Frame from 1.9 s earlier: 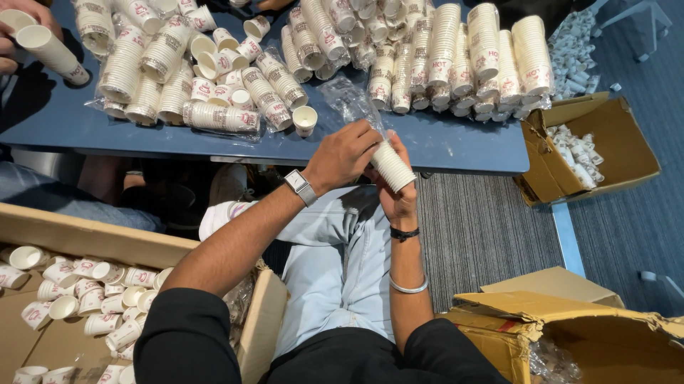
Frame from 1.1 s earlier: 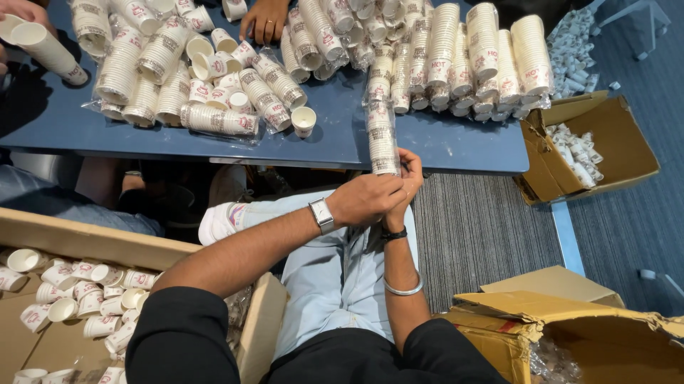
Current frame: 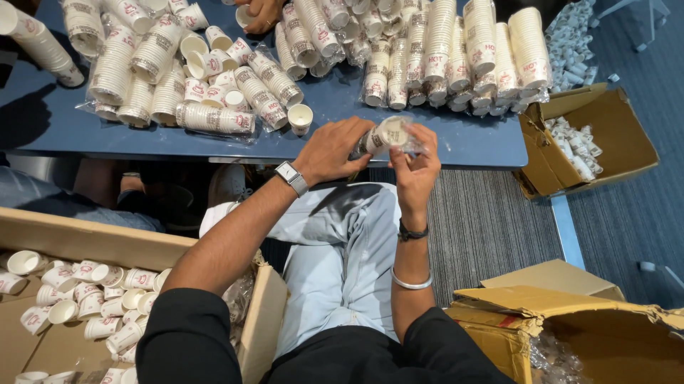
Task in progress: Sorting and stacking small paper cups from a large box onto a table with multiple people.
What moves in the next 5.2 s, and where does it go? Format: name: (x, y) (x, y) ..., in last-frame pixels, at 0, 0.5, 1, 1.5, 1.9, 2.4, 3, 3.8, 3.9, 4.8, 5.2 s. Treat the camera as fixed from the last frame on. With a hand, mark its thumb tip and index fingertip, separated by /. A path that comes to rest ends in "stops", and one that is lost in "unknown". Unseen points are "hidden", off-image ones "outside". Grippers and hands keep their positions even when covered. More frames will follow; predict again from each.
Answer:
stack of paper cups in clear plastic sleeve: (385, 137) (364, 127) (360, 128) (355, 126) (356, 127) (353, 131) (358, 134) (349, 133) (346, 134) (531, 57) (521, 27)
left hand: (369, 162)/(372, 130) (373, 157)/(368, 111) (368, 147)/(367, 111) (356, 139)/(353, 98) (351, 143)/(354, 115) (358, 137)/(351, 122) (356, 125)/(344, 108) (349, 115)/(338, 111) (346, 114)/(333, 111) (364, 144)/(355, 143) (363, 151)/(354, 150)
right hand: (392, 148)/(408, 123) (384, 116)/(393, 116) (377, 114)/(382, 111) (349, 121)/(362, 120) (347, 123)/(361, 124) (342, 147)/(377, 109) (347, 155)/(371, 132) (350, 170)/(373, 131) (344, 164)/(363, 138) (509, 90)/(528, 80) (516, 56)/(540, 44)

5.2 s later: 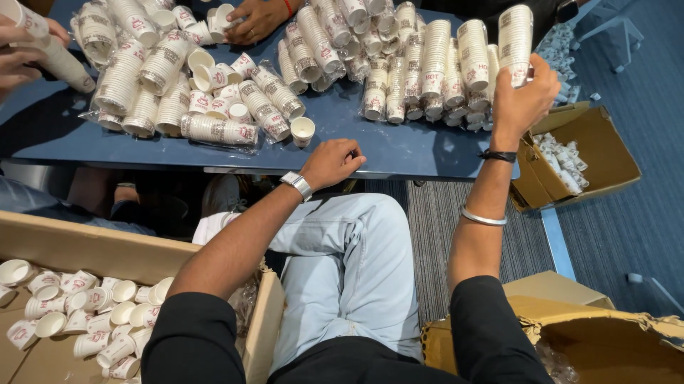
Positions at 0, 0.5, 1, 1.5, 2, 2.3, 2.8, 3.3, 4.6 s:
stack of paper cups in clear plastic sleeve: (514, 45) (496, 68) stops
short stack of white paper cups: (302, 131) (302, 131) (302, 131) (323, 132) (342, 134) (341, 131) (325, 125) (332, 124) (326, 123)
left hand: (363, 160)/(354, 159) (361, 160)/(353, 159) (299, 81)/(299, 96) (325, 105)/(314, 100) (347, 142)/(343, 124) (341, 137)/(341, 127) (329, 123)/(328, 120) (340, 130)/(338, 118) (335, 127)/(335, 114)
right hand: (508, 71)/(531, 61) (526, 90)/(525, 93) (444, 140)/(438, 140) (327, 143)/(329, 135) (354, 139)/(351, 133) (354, 139)/(351, 132) (352, 152)/(350, 142) (357, 139)/(362, 126) (361, 153)/(357, 146)

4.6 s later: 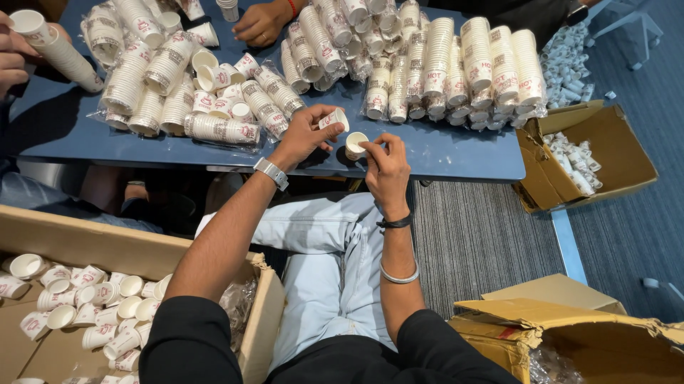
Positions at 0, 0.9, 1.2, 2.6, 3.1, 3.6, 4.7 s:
short stack of white paper cups: (332, 122) (354, 147) (359, 145) (349, 144) stops
stack of white paper cups with red print: hidden hidden hidden hidden outside hidden (302, 169)
left hand: (342, 126)/(342, 112) (342, 125)/(345, 122) (346, 134)/(348, 128) outside/(108, 370) (150, 377)/(133, 350) outside (305, 184)/(302, 143)
right hand: (367, 152)/(363, 144) (372, 145)/(370, 137) (356, 147)/(362, 126) unknown

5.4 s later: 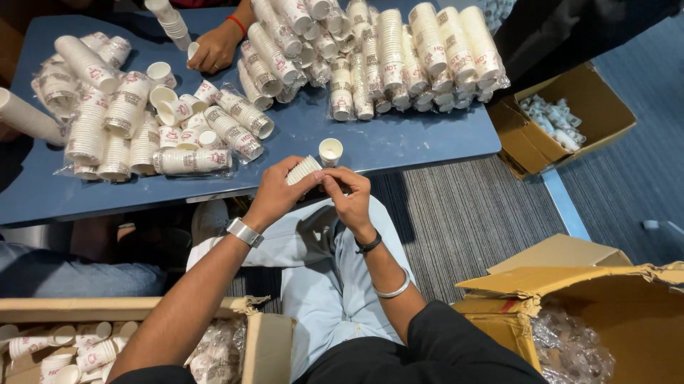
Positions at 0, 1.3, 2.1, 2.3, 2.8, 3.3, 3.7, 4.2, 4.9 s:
stack of white paper cups with red print: (303, 172) (286, 164) stops
left hand: (319, 174)/(312, 170) (299, 166)/(294, 164) (303, 170)/(301, 166) (302, 170)/(300, 165) (304, 170)/(301, 165) (303, 169)/(301, 164) (299, 166)/(300, 161) stops
right hand: (324, 177)/(319, 173) (331, 161)/(329, 146) (341, 149)/(338, 146) (340, 154)/(337, 149) (340, 155)/(338, 151) (337, 159)/(333, 154) (408, 147)/(408, 137) (531, 73)/(514, 62) (513, 69)/(488, 56)

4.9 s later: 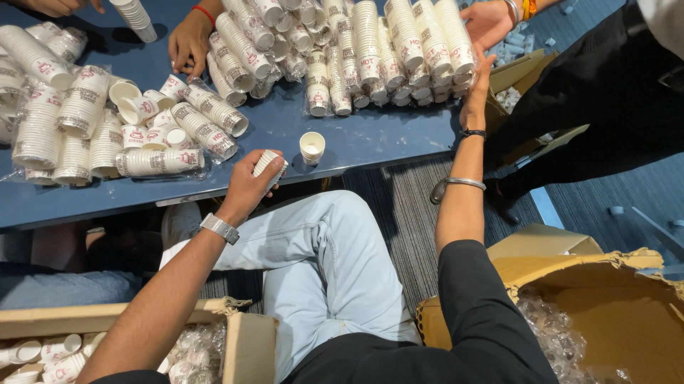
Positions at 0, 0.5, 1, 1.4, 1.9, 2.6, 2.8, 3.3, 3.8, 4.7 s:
stack of white paper cups with red print: (268, 165) (265, 167) (262, 165) (250, 163) (43, 357) outside outside outside outside outside
left hand: (280, 160)/(282, 158) (277, 160)/(279, 159) (274, 159)/(276, 158) (268, 160)/(266, 155) (70, 355)/(74, 323) outside outside outside outside outside
right hand: (495, 57)/(470, 44) (500, 60)/(478, 46) (490, 82)/(494, 74) (498, 117)/(505, 112) unknown

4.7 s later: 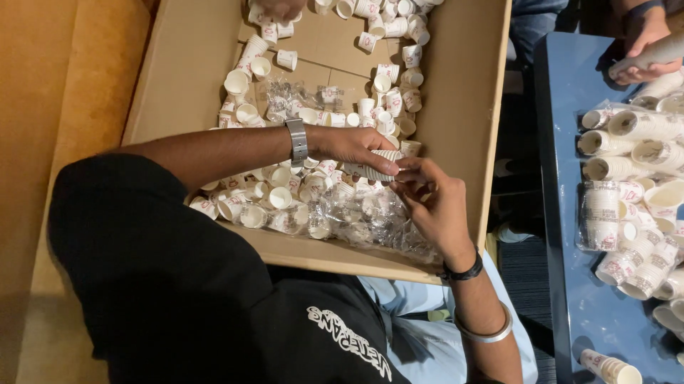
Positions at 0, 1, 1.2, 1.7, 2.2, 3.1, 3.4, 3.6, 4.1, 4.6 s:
stack of white paper cups with red print: (374, 164) (358, 159) (364, 158) (368, 170) (369, 171) (377, 177) (380, 174) (378, 175) (376, 168) (380, 172)
left hand: (396, 169)/(391, 175) (378, 164)/(378, 175) (377, 162)/(382, 171) (380, 178)/(379, 186) (381, 181)/(378, 187) (383, 181)/(379, 189) (381, 180)/(384, 181) (381, 177)/(388, 177) (380, 171)/(382, 176) (380, 172)/(381, 180)
right hand: (394, 183)/(400, 164) (421, 169)/(424, 173) (432, 171)/(436, 184) (390, 188)/(410, 161) (394, 186)/(403, 159) (376, 199)/(390, 160) (381, 189)/(390, 156) (374, 191)/(380, 156) (383, 185)/(395, 153) (384, 189)/(408, 167)

